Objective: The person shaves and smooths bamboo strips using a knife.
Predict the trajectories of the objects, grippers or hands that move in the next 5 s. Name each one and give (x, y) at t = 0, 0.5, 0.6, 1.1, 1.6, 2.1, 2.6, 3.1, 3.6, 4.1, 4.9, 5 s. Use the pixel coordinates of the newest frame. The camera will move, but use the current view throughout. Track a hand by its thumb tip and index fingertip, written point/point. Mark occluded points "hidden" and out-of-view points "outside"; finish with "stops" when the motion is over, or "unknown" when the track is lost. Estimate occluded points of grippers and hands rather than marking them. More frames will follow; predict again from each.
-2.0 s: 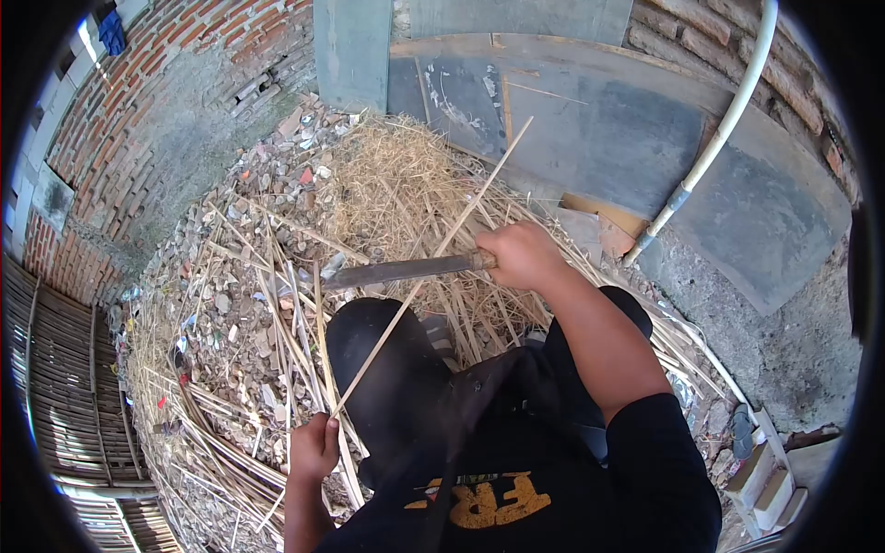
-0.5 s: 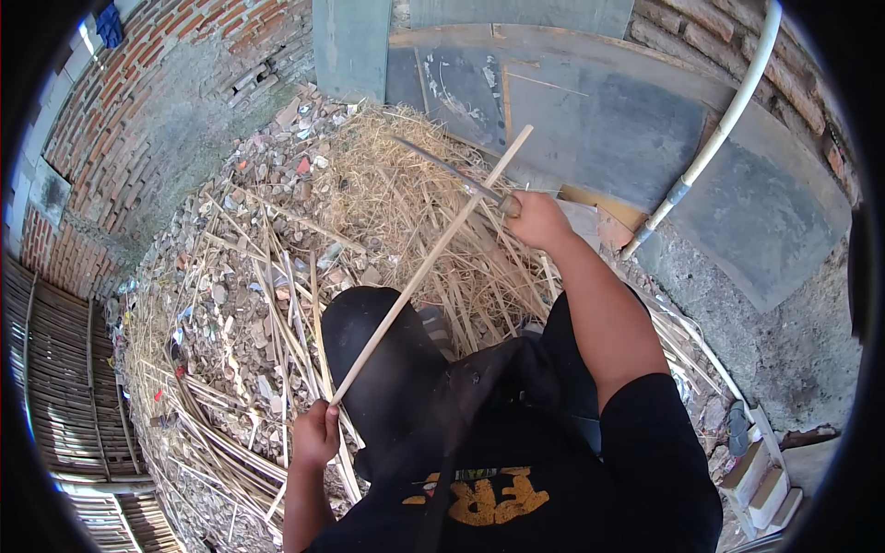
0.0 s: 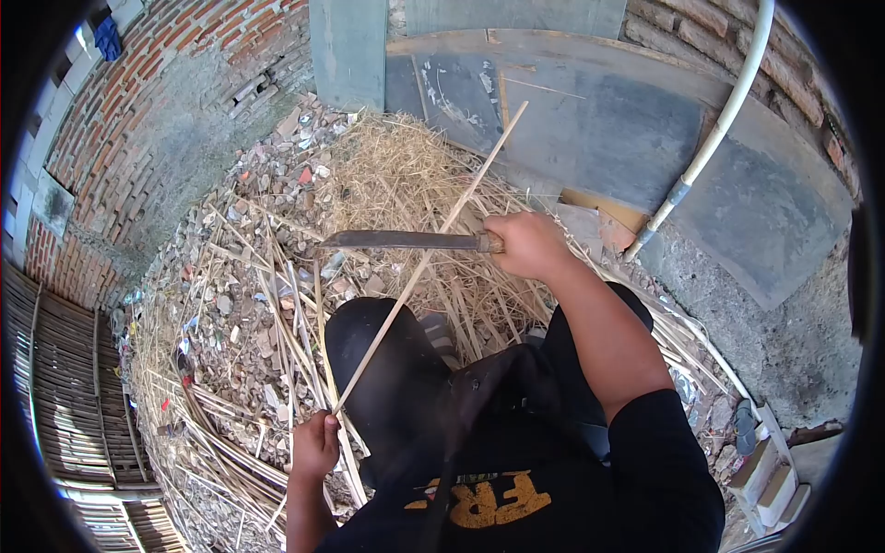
long knife with wooden handle: (415, 241) (412, 243) (410, 245) (399, 267) (400, 278) (410, 254) (440, 192) (425, 209) (445, 193) (442, 188) (393, 280) (409, 226)
thin bamboo strip: (426, 259) (414, 255) (409, 256) (444, 268) (440, 271) (425, 260) (428, 271) (428, 272) (432, 273) (432, 269) (434, 259) (421, 256)
left hand: (334, 415)/(332, 427) (339, 407)/(338, 410) (344, 408)/(342, 412) (360, 404)/(359, 417) (360, 405)/(356, 418) (358, 401)/(360, 416) (356, 400)/(353, 414) (355, 400)/(351, 414) (354, 399)/(349, 415) (355, 398)/(352, 414) (357, 393)/(358, 409) (356, 394)/(358, 410)
right hand: (501, 253)/(493, 234) (496, 258)/(491, 242) (494, 258)/(489, 242) (483, 273)/(473, 255) (480, 281)/(476, 268) (485, 279)/(479, 268) (497, 232)/(496, 224) (488, 246)/(481, 233) (497, 238)/(495, 223) (493, 237)/(491, 224) (473, 281)/(473, 272) (475, 261)/(476, 253)

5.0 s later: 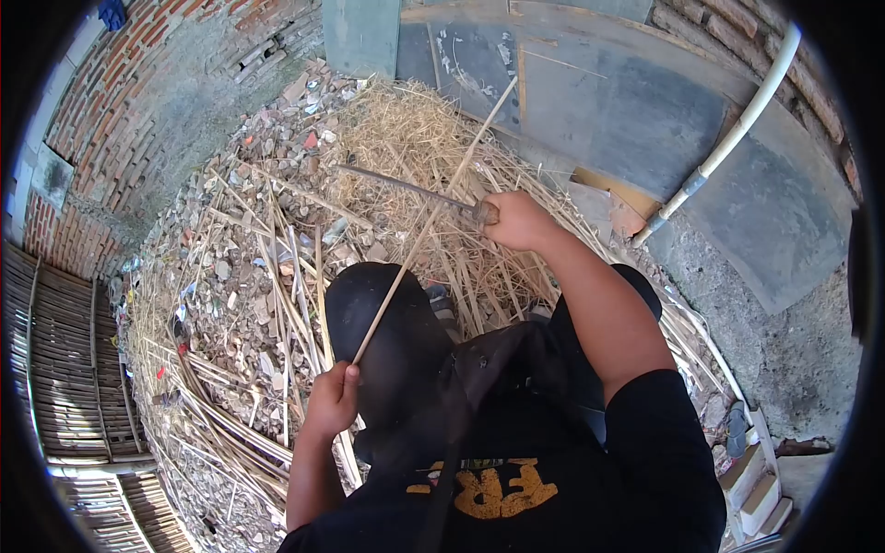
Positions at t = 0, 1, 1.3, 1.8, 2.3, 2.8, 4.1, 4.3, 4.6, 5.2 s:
long knife with wooden handle: (419, 191) (430, 181) (407, 216) (419, 188) (423, 183) (439, 171) (423, 190) (424, 189) (401, 232) (398, 237)
thin bamboo strip: (430, 223) (438, 235) (444, 234) (442, 234) (443, 232) (439, 234) (441, 221) stops
right hand: (486, 232)/(488, 223) (487, 231)/(492, 221) (487, 242)/(489, 230) (490, 231)/(489, 211) (492, 228)/(492, 210) (496, 219)/(496, 203) (487, 220)/(500, 199) (487, 219)/(502, 202) (479, 248)/(485, 230) (483, 255)/(484, 238)

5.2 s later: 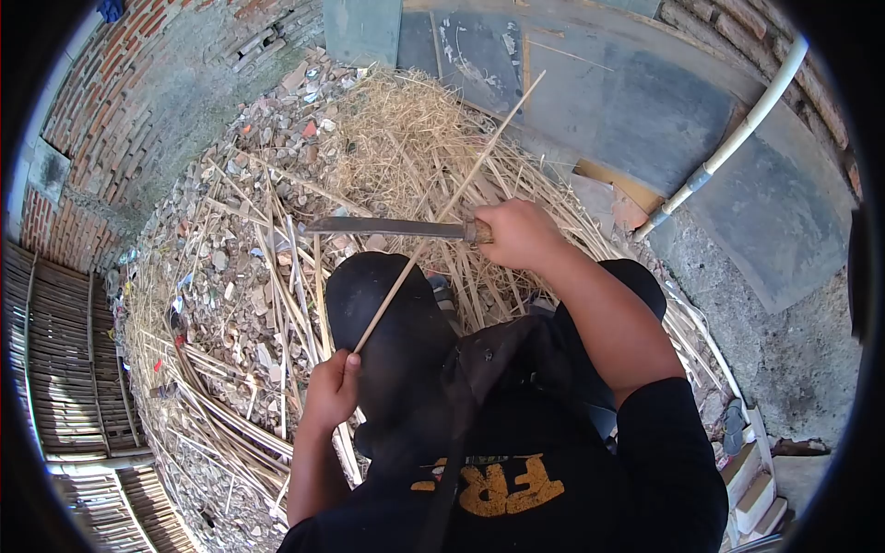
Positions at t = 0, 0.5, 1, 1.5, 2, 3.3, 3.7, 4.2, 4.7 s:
long knife with wooden handle: (401, 227) (434, 157) (404, 202) (398, 211) (399, 216) (450, 151) (434, 165) (457, 151) (420, 174)
right hand: (487, 246)/(488, 229) (498, 213)/(500, 195) (486, 230)/(488, 214) (488, 232)/(490, 219) (487, 237)/(487, 221) (505, 201)/(507, 191) (494, 213)/(496, 202) (505, 203)/(508, 193) (492, 221)/(489, 208)

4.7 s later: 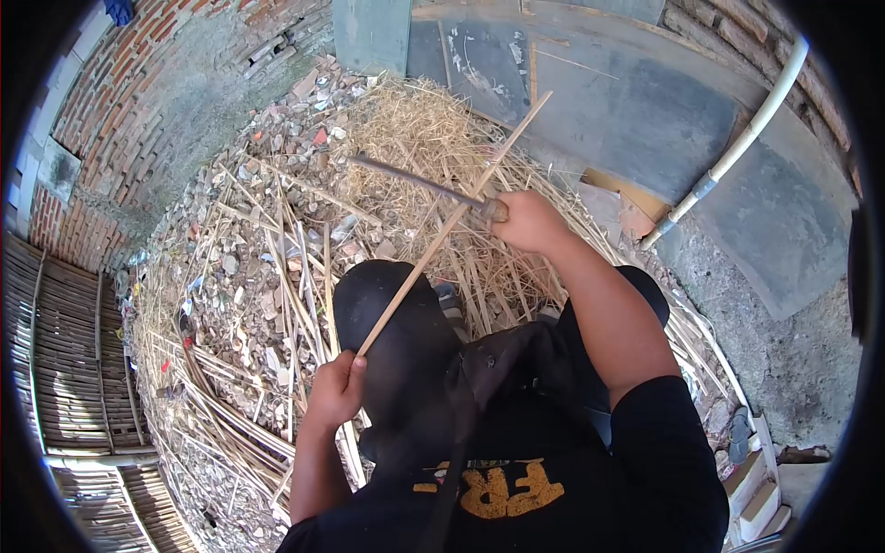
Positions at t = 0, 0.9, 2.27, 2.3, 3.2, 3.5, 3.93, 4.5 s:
long knife with wooden handle: (429, 184) (423, 195) (419, 206) (412, 216) (445, 165) (415, 206) (441, 167) (409, 219)
right hand: (499, 230)/(496, 217) (496, 237)/(499, 222) (493, 243)/(496, 229) (491, 248)/(494, 234) (497, 214)/(501, 203) (494, 243)/(495, 230) (494, 217)/(503, 203) (490, 244)/(490, 229)

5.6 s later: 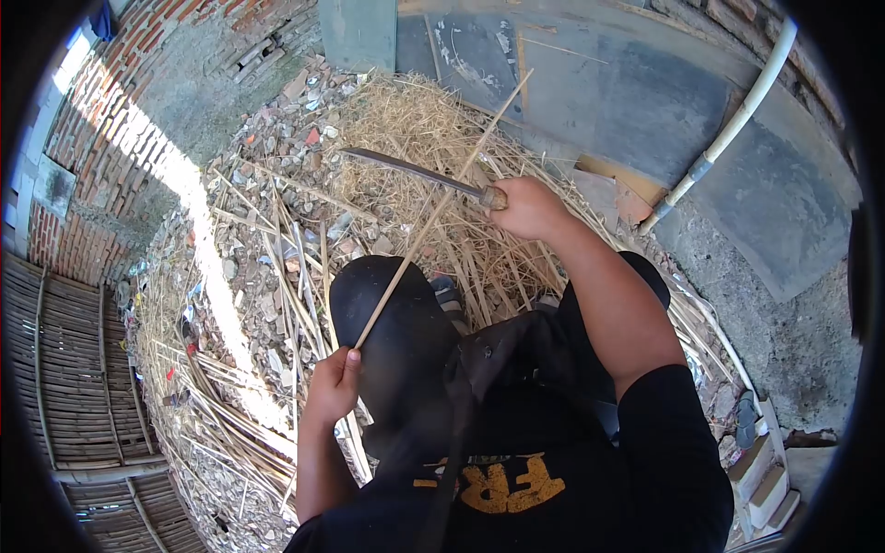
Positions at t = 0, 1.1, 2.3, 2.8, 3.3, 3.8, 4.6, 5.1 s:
long knife with wooden handle: (425, 173) (398, 220) (426, 173) (454, 143) (398, 242) (553, 103) (565, 73) (583, 81)
thin bamboo strip: (440, 209) (429, 205) (429, 211) (434, 209) (441, 198) (432, 194) (139, 459) (165, 497)
left hand: (356, 349)/(355, 372) (358, 350)/(357, 372) (357, 346)/(353, 367) (358, 347)/(350, 368) (355, 348)/(351, 370) (350, 349)/(358, 369) (132, 470)/(146, 452) unknown
right hand: (491, 215)/(495, 200) (481, 240)/(478, 224) (493, 218)/(494, 208) (497, 202)/(504, 195) (480, 245)/(483, 228) (545, 155)/(563, 153) (554, 142)/(563, 145) (559, 142)/(569, 147)

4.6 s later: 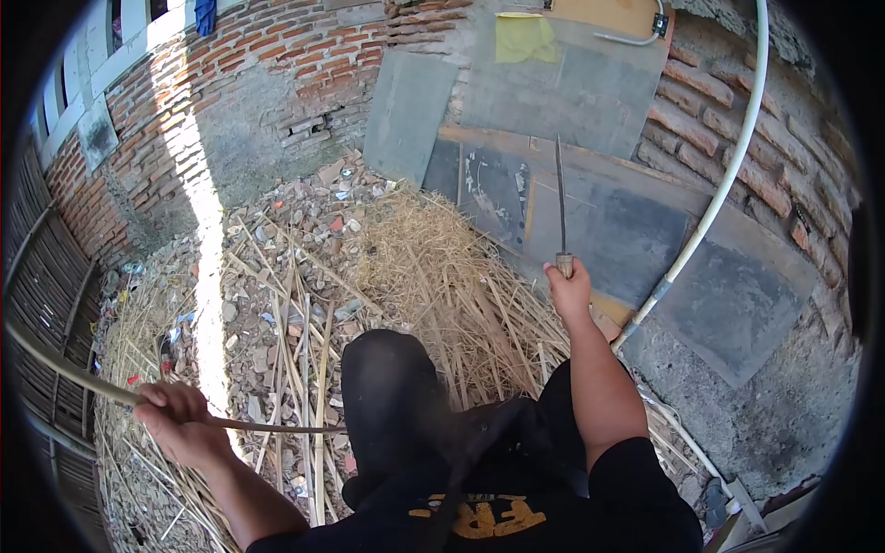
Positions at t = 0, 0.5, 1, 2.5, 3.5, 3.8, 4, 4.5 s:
long knife with wooden handle: (563, 214) (574, 221) (574, 212) (433, 296) (447, 279) (464, 269) (480, 257) (470, 263)
thin bamboo strip: (147, 401) (224, 414) (211, 256) (450, 308) (463, 309) (457, 306) (454, 312) (441, 314)
left hand: (132, 405)/(157, 399) outside/(174, 513) (223, 324)/(250, 335) (376, 390)/(369, 408) (380, 391)/(370, 407) (375, 397)/(366, 412) (363, 402)/(356, 419) (353, 416)/(346, 433)
right hand: (547, 265)/(554, 268) (551, 264)/(558, 268) (553, 258)/(557, 265) (485, 329)/(482, 323) (498, 319)/(499, 309) (506, 312)/(505, 303) (518, 303)/(518, 292) (512, 305)/(513, 296)

